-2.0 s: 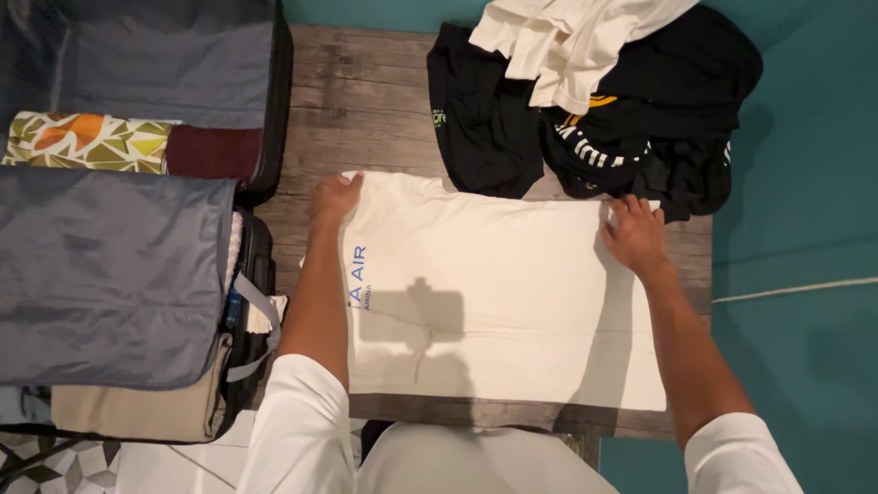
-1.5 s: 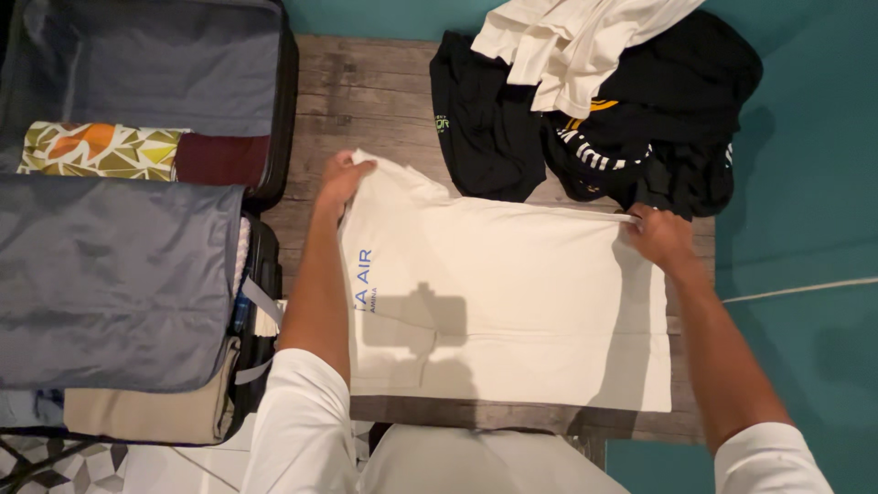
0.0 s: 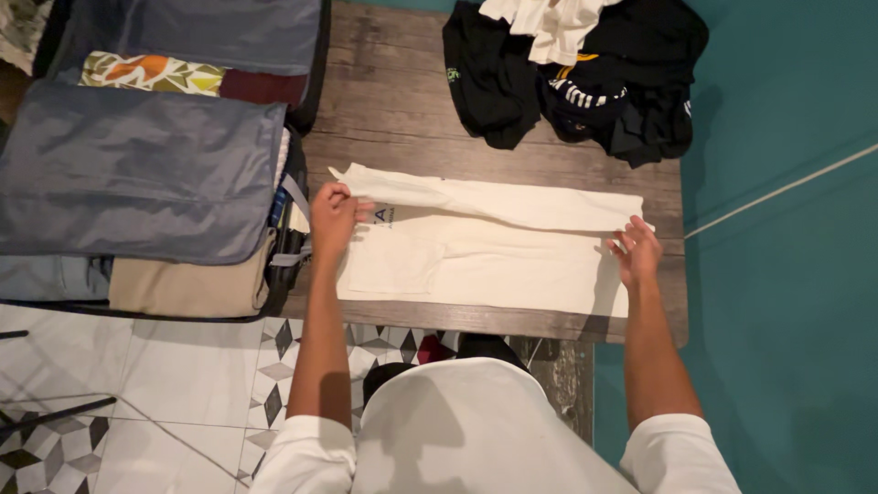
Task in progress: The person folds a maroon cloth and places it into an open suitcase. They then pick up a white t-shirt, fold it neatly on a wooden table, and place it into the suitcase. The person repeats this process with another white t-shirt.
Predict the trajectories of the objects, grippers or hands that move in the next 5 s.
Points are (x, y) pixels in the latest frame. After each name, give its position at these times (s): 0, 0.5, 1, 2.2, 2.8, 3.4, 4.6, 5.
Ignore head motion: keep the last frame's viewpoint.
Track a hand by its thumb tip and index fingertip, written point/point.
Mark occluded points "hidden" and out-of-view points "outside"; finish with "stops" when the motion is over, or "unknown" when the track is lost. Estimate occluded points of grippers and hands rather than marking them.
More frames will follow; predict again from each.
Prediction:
white t-shirt with colorful print: (487, 244) (483, 256) (482, 254) (460, 222) (457, 220) (484, 229) (482, 235) (487, 238)
left hand: (355, 203)/(350, 197) (393, 275)/(381, 249) (399, 270)/(392, 256) (399, 256)/(390, 250) (404, 252)/(390, 246) (362, 178)/(362, 169) (379, 180)/(377, 176) (380, 173)/(375, 170)
right hand: (631, 228)/(632, 214) (619, 249)/(626, 241) (463, 218)/(461, 205) (349, 168)/(352, 165) (353, 183)/(368, 184) (500, 181)/(498, 175) (438, 182)/(438, 178) (445, 185)/(440, 180)

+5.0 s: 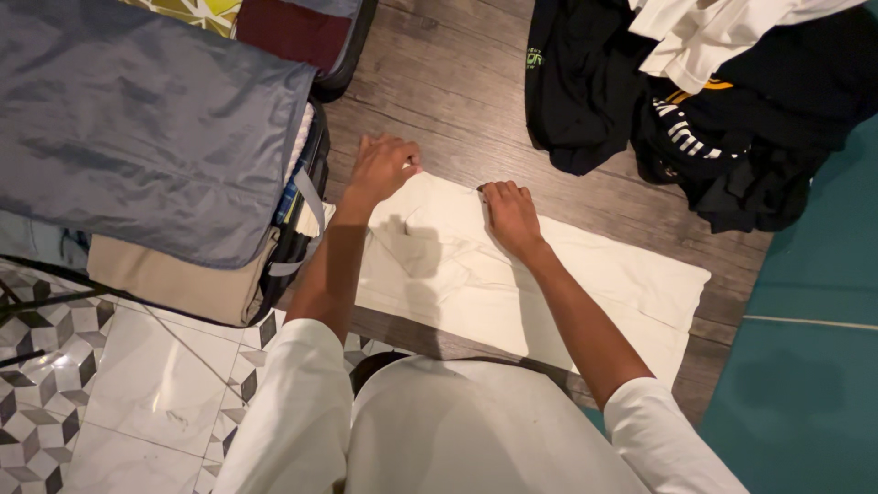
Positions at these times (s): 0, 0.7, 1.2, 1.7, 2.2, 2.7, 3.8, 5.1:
left hand: (415, 168)/(411, 164) (490, 229)/(491, 219) (561, 221)/(556, 215) (517, 251)/(523, 222) (481, 255)/(478, 221) (405, 272)/(415, 233) (395, 201)/(389, 200) (490, 282)/(493, 244)
right hand: (490, 202)/(486, 194) (584, 230)/(591, 225) (637, 249)/(643, 250) (661, 281)/(681, 265) (663, 303)/(682, 275) (511, 265)/(505, 248) (470, 214)/(471, 218) (640, 303)/(681, 309)

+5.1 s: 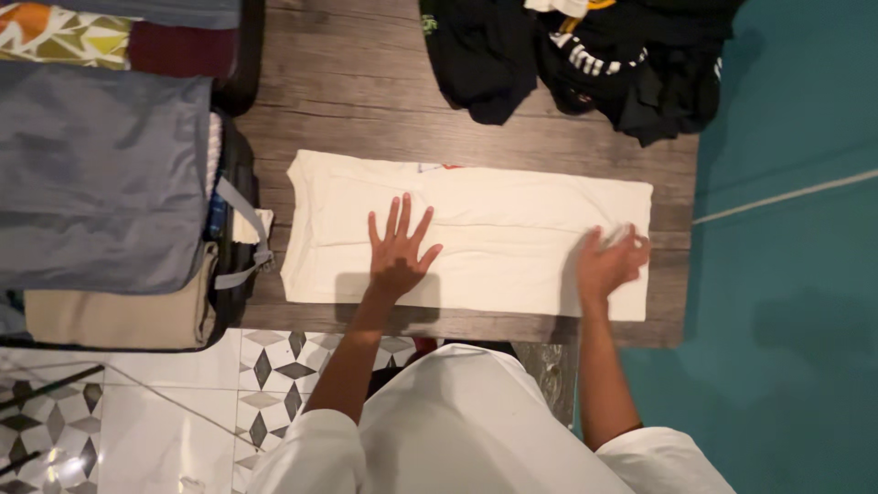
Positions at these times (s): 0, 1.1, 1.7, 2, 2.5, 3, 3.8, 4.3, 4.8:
white t-shirt with colorful print: (469, 237) (470, 234) (473, 233) (480, 235) (557, 243) (488, 225) (462, 226) (465, 221) (470, 214)
left hand: (440, 248)/(431, 210) (438, 230)/(439, 219) (418, 252)/(411, 222) (424, 254)/(414, 220) (494, 260)/(485, 222) (441, 254)/(435, 227) (420, 281)/(408, 238) (395, 248)/(372, 230) (414, 160)/(403, 137)
right hand: (592, 232)/(631, 228) (651, 239)/(663, 236) (630, 226)/(646, 235) (650, 230)/(651, 231) (731, 209)/(725, 201) (463, 188)/(463, 187) (395, 208)/(400, 196) (425, 274)/(419, 262) (540, 162)/(539, 151)

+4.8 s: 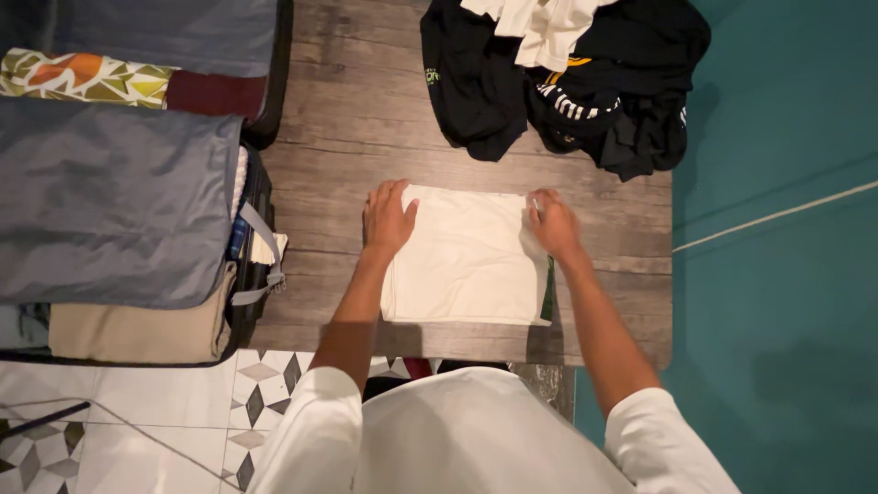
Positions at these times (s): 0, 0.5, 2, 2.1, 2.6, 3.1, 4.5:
left hand: (416, 204)/(406, 183) (415, 193)/(410, 185) (462, 292)/(453, 260) (460, 288)/(453, 255) (410, 272)/(394, 252) (405, 303)/(383, 304) (391, 276)/(388, 277)
right hand: (531, 208)/(530, 198) (528, 206)/(531, 195) (487, 284)/(491, 254) (491, 275)/(496, 241) (476, 245)/(481, 223) (412, 197)/(410, 184) (427, 199)/(435, 177)

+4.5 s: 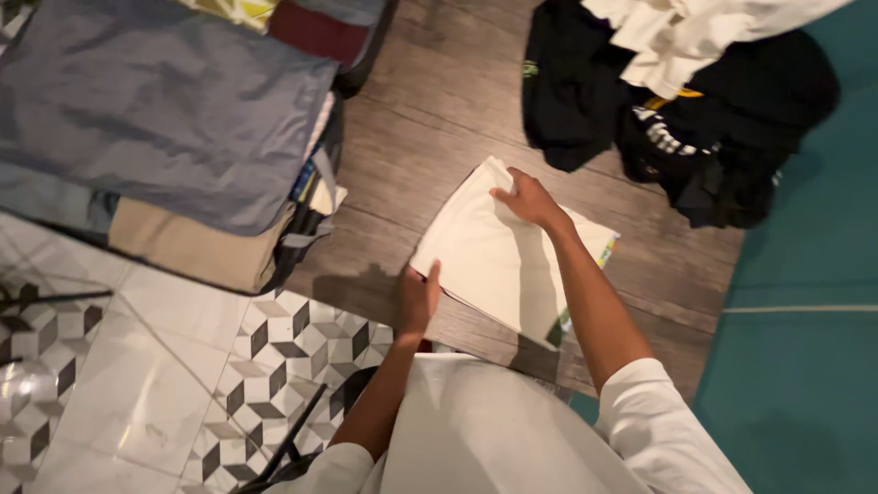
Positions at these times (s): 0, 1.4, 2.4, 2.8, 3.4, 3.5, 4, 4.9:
white t-shirt with colorful print: (510, 252) (514, 253) (511, 253) (522, 256) (517, 250) (517, 250) (517, 250) (516, 278)
left hand: (440, 261)/(435, 261) (456, 273)/(455, 274) (459, 236)/(452, 241) (488, 245)/(476, 228) (502, 264)/(508, 234) (502, 266)/(506, 234) (490, 297)/(498, 247) (461, 288)/(472, 275)
right hand: (493, 194)/(506, 175) (567, 305)/(559, 300) (564, 264)/(569, 272) (570, 271)/(591, 267) (532, 301)/(559, 257) (530, 299)/(560, 257) (529, 310)/(543, 264) (556, 324)/(550, 307)

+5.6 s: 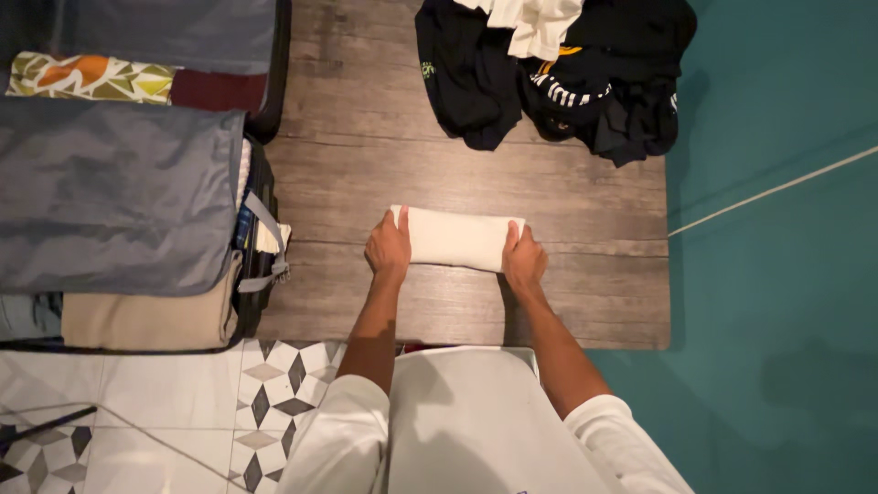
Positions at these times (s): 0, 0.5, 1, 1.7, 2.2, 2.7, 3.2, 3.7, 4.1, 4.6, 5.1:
white t-shirt with colorful print: (458, 239) (456, 239) (456, 239) (456, 239) (456, 239) (453, 235) (440, 244) (434, 248) (438, 260) (409, 328) (366, 347)
left hand: (406, 209)/(394, 219) (468, 237)/(467, 212) (449, 237)/(439, 208) (452, 246)/(448, 216) (454, 243)/(451, 212) (399, 249)/(383, 244) (432, 254)/(439, 259) (429, 237)/(425, 232) (431, 259)/(428, 246) (399, 336)/(406, 316) (315, 387)/(326, 367)
right hand: (510, 225)/(517, 234) (476, 234)/(479, 210) (488, 242)/(502, 216) (463, 250)/(470, 222) (467, 246)/(474, 218) (508, 257)/(521, 236) (490, 270)/(492, 272) (462, 301)/(466, 292) (471, 295)/(458, 281) (400, 279)/(393, 269) (385, 305)/(374, 282)

